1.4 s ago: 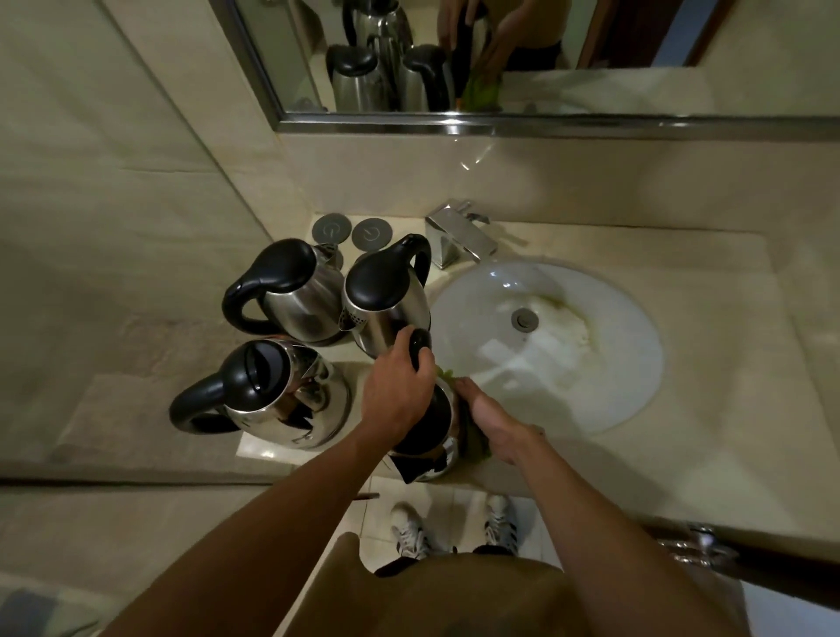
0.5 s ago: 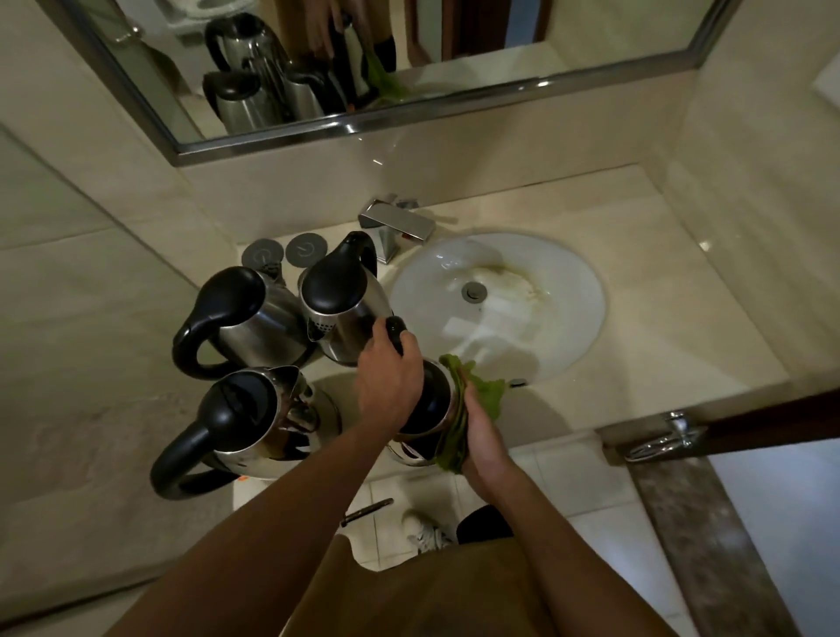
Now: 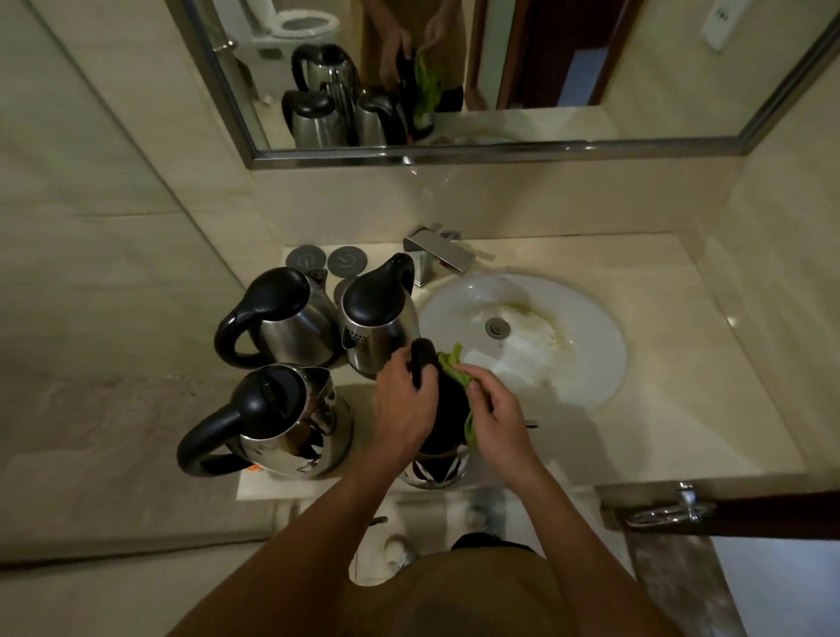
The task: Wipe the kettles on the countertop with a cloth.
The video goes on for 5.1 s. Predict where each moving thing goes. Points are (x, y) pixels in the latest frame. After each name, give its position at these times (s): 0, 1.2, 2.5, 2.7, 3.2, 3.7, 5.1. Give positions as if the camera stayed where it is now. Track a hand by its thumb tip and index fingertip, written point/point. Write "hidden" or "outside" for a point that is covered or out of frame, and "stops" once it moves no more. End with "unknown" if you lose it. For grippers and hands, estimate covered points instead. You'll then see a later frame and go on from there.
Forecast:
steel kettle with black lid and handle: (436, 427) (433, 430) (421, 436) (422, 436) (422, 435) (422, 426) (431, 431)
green cloth: (459, 381) (425, 362) (388, 398) (378, 401) (392, 392) (466, 388) (459, 379)
left hand: (433, 362)/(418, 347) (460, 445)/(396, 388) (441, 457)/(396, 398) (441, 459)/(398, 404) (439, 460)/(391, 399) (434, 460)/(389, 399) (464, 397)/(431, 382)
right hand: (469, 383)/(449, 367) (422, 366)/(429, 346) (411, 433)/(386, 408) (386, 405)/(370, 393) (422, 428)/(391, 399) (458, 335)/(446, 342) (464, 342)/(451, 361)

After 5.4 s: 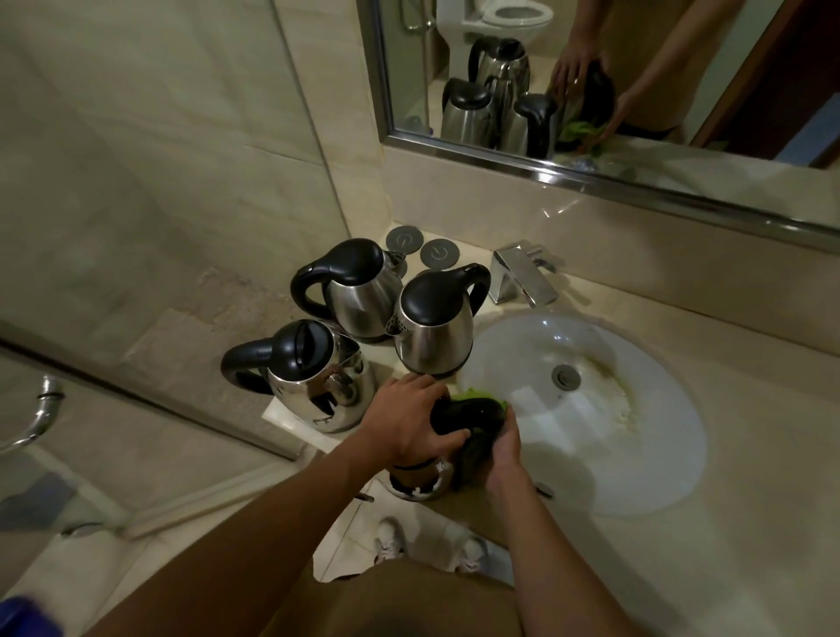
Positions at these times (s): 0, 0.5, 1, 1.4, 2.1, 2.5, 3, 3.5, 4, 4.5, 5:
green cloth: (480, 418) (475, 401) (505, 466) (484, 463) (490, 448) (488, 447) (483, 453) (478, 458) stops
left hand: (469, 427)/(446, 402) (468, 427)/(445, 405) (467, 428)/(445, 405) (467, 429)/(445, 406) (469, 426)/(446, 406) (464, 407)/(444, 405) (453, 399)/(445, 404) stops
right hand: (502, 401)/(465, 410) (500, 384)/(485, 395) (510, 441)/(509, 427) (485, 430)/(499, 435) (484, 423)/(483, 440) (482, 426)/(469, 441) (477, 421)/(467, 437) (479, 429)/(468, 448) (474, 442)/(469, 433) (471, 441)/(471, 439) (469, 435)/(474, 437)

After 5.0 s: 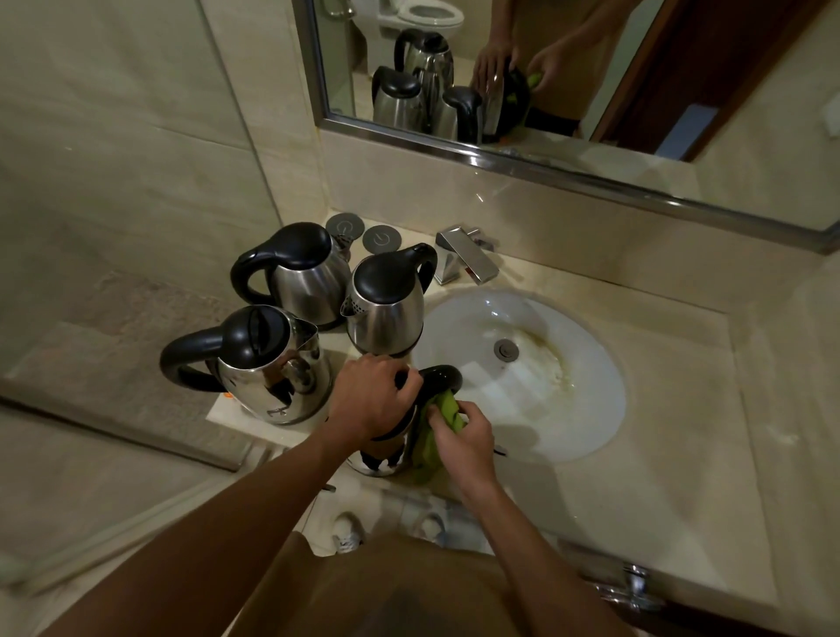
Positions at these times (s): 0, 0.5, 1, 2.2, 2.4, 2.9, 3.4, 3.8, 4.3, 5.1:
green cloth: (440, 426) (437, 431) (433, 432) (442, 431) (463, 430) (459, 383) (441, 370) (454, 406) (446, 389) (411, 356)
left hand: (414, 366)/(401, 386) (414, 366)/(398, 387) (412, 366)/(395, 389) (411, 368)/(399, 389) (411, 366)/(402, 386) (378, 353)/(380, 357) (384, 358)/(383, 367) (405, 366)/(403, 371) (367, 349)/(378, 356) (357, 355)/(363, 356)
right hand: (434, 403)/(438, 405) (437, 410)/(436, 410) (435, 417)/(434, 417) (448, 407)/(443, 423) (470, 402)/(466, 409) (394, 356)/(409, 354) (428, 344)/(431, 361) (440, 382)/(445, 404) (417, 369)/(414, 374) (388, 350)/(386, 356)

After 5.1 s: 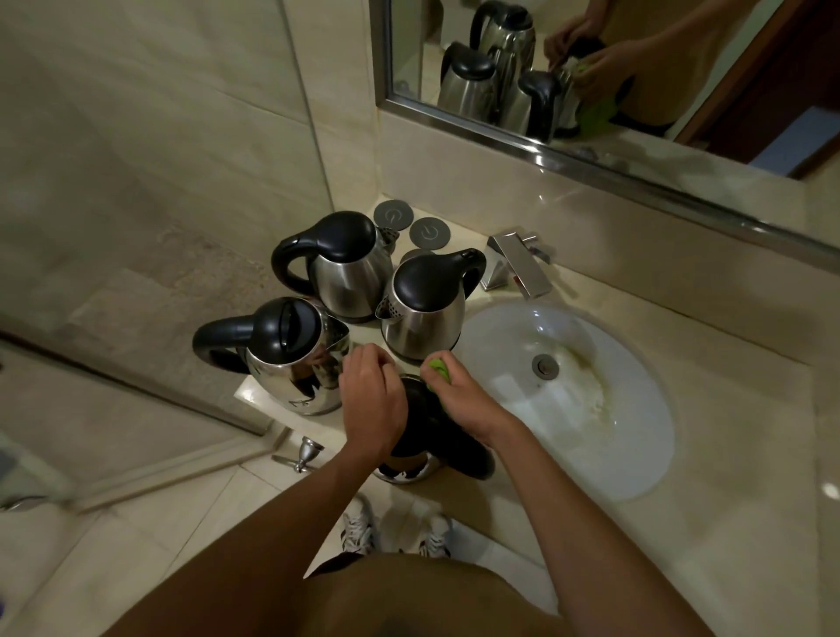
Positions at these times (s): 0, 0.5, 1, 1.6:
steel kettle with black lid and handle: (412, 427) (412, 424) (406, 423) (396, 417)
green cloth: (442, 373) (441, 366) (464, 386) (501, 364)
left hand: (385, 366)/(392, 366) (387, 365)/(393, 367) (395, 352)/(400, 360) (447, 360)/(448, 357)
right hand: (418, 363)/(416, 368) (421, 360)/(421, 370) (450, 374)/(448, 375) (492, 347)/(493, 353)

